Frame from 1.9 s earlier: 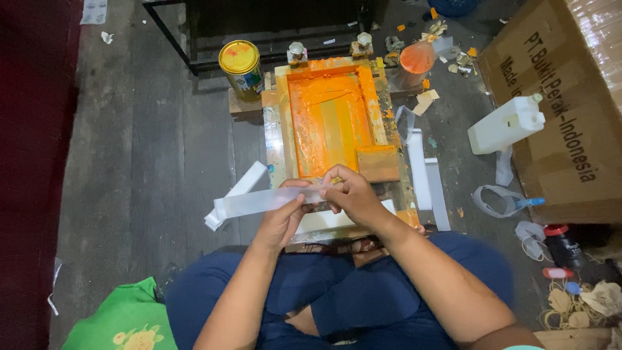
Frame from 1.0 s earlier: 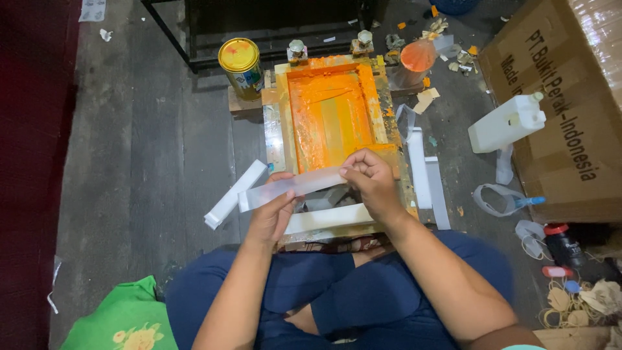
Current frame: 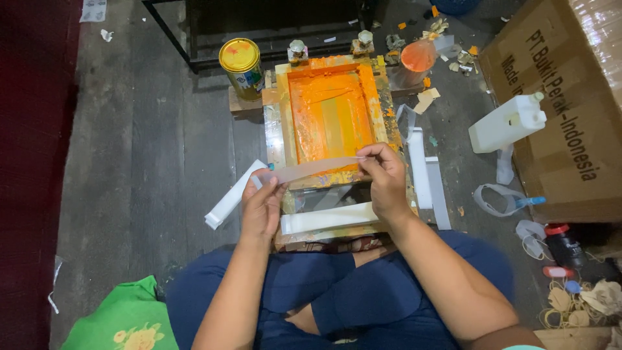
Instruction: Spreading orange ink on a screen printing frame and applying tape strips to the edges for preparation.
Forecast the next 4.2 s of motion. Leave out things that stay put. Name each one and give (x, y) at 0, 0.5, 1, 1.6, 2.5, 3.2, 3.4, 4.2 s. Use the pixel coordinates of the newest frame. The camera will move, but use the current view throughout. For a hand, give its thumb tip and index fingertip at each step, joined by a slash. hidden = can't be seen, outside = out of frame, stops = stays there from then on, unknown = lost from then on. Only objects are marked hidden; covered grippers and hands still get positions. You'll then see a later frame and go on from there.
translucent plastic strip: (311, 167) (315, 161) (318, 161) (324, 164) (334, 174) (333, 174) (335, 175) (361, 189)
left hand: (277, 179)/(270, 170) (274, 176)/(265, 177) (272, 181)/(266, 173) (269, 183)/(273, 170) (286, 183)/(281, 169) (286, 182)/(281, 169) (286, 182)/(282, 169) (305, 193)/(304, 175)
right hand: (360, 156)/(358, 155) (361, 156)/(360, 157) (367, 159)/(366, 157) (372, 154)/(372, 153) (353, 160)/(337, 155) (357, 156)/(338, 154) (351, 161)/(335, 156) (317, 191)/(312, 175)

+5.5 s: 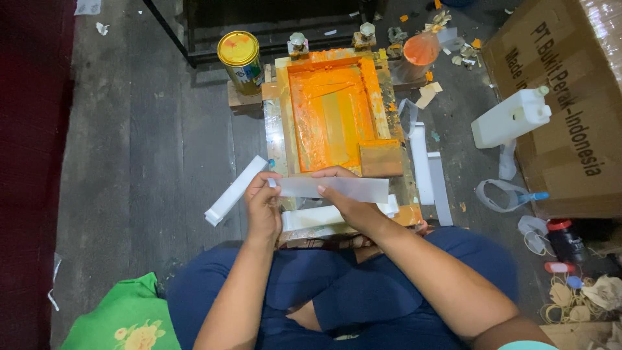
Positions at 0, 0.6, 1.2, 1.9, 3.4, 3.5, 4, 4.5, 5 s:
translucent plastic strip: (332, 188) (308, 184) (295, 180) (283, 182) (277, 195) (281, 194) (294, 190) (309, 184) (333, 176)
left hand: (278, 189)/(279, 178) (256, 187)/(254, 178) (247, 185)/(242, 177) (279, 176)/(284, 161) (303, 191)/(313, 181) (302, 190)/(312, 181) (298, 190)/(307, 176) (296, 190)/(307, 173) (294, 189)/(305, 170)
right hand: (316, 188)/(311, 176) (322, 184)/(318, 171) (332, 174)/(326, 162) (330, 176)/(326, 164) (327, 195)/(326, 186) (329, 192)/(328, 185) (342, 181)/(343, 171) (355, 174)/(355, 157) (377, 163)/(381, 142)

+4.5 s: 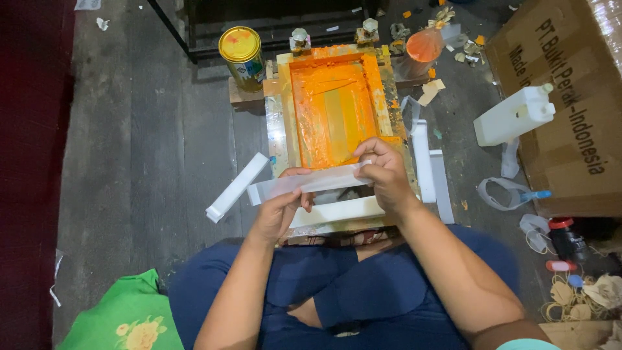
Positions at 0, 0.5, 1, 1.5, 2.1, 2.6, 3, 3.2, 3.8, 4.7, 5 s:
translucent plastic strip: (310, 182) (334, 174) (342, 171) (343, 171) (342, 171) (342, 171) (342, 172) (342, 172) (341, 172) (331, 170) (321, 178)
left hand: (297, 188)/(308, 171) (295, 187)/(306, 168) (296, 188)/(307, 167) (296, 188)/(306, 167) (295, 189)/(306, 168) (296, 188)/(306, 168) (296, 188)/(305, 169) (296, 189)/(306, 168) (295, 189)/(306, 169) (275, 181)/(281, 170) (270, 188)/(273, 188)
right hand: (356, 171)/(356, 154) (379, 161)/(383, 140) (388, 156)/(393, 136) (387, 157)/(393, 136) (386, 157)/(392, 137) (387, 157)/(392, 137) (387, 156)/(392, 138) (387, 157)/(392, 137) (386, 156)/(392, 137) (371, 159)/(373, 139) (361, 172)/(358, 153)

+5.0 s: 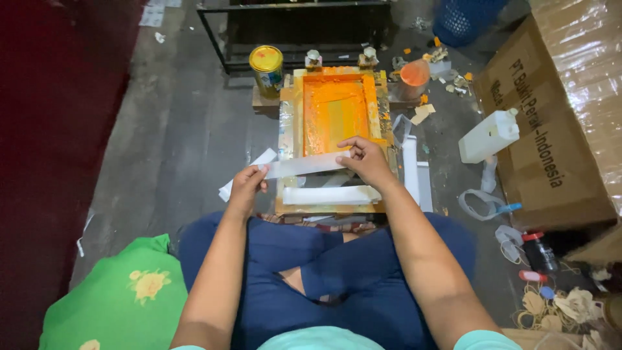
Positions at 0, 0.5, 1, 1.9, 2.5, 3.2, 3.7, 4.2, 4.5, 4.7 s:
translucent plastic strip: (308, 164) (294, 176) (295, 176) (249, 166) (247, 171) stops
left hand: (265, 168)/(268, 169) (259, 184)/(259, 188) (259, 193)/(257, 191) (223, 185)/(228, 180) (218, 183)/(219, 181) (224, 187)/(219, 181) (227, 189)/(222, 184) (230, 190)/(222, 185) (225, 186)/(220, 182) (225, 186)/(219, 177)
right hand: (341, 162)/(340, 146) (337, 168)/(334, 154) (335, 167)/(334, 161) (269, 142)/(265, 138) (263, 144)/(264, 141) (267, 159)/(255, 147) (267, 156)/(259, 150) stops

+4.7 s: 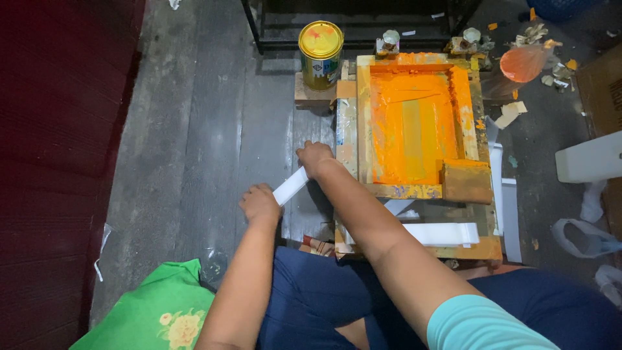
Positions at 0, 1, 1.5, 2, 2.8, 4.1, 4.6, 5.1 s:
stack of white plastic strips: (426, 233) (426, 233) (426, 233) (426, 233) (426, 233) (426, 233) (394, 239) (391, 240)
left hand: (269, 204)/(260, 193) (273, 206)/(266, 192) (273, 207)/(267, 192) (271, 207)/(267, 195) (280, 204)/(268, 192) (347, 214)/(335, 184) (389, 267)/(385, 223) (381, 258)/(379, 230)
right hand: (312, 163)/(303, 154) (312, 166)/(298, 155) (310, 165)/(299, 158) (312, 168)/(299, 158) (311, 173)/(300, 158) (446, 244)/(443, 216) (423, 243)/(409, 211) (422, 231)/(409, 218)

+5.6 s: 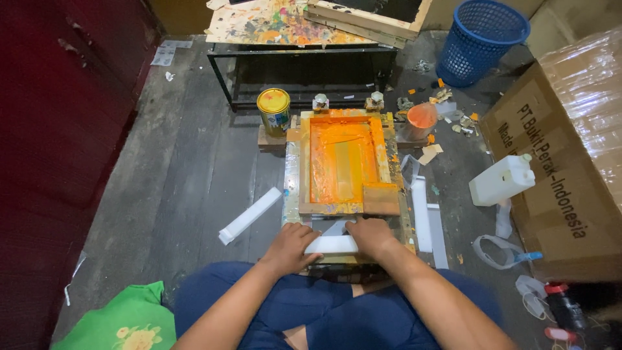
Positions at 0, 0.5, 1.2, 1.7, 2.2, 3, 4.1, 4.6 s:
left hand: (321, 255)/(319, 234) (322, 254)/(320, 234) (321, 256)/(320, 235) (322, 255)/(320, 235) (322, 256)/(320, 236) (325, 255)/(321, 236) (326, 249)/(322, 232) (322, 250)/(322, 217)
right hand: (362, 237)/(350, 228) (362, 238)/(350, 225) (360, 236)/(355, 228) (361, 239)/(358, 230) (362, 252)/(354, 228) (363, 254)/(352, 224) (358, 251)/(354, 228) (357, 245)/(355, 222)

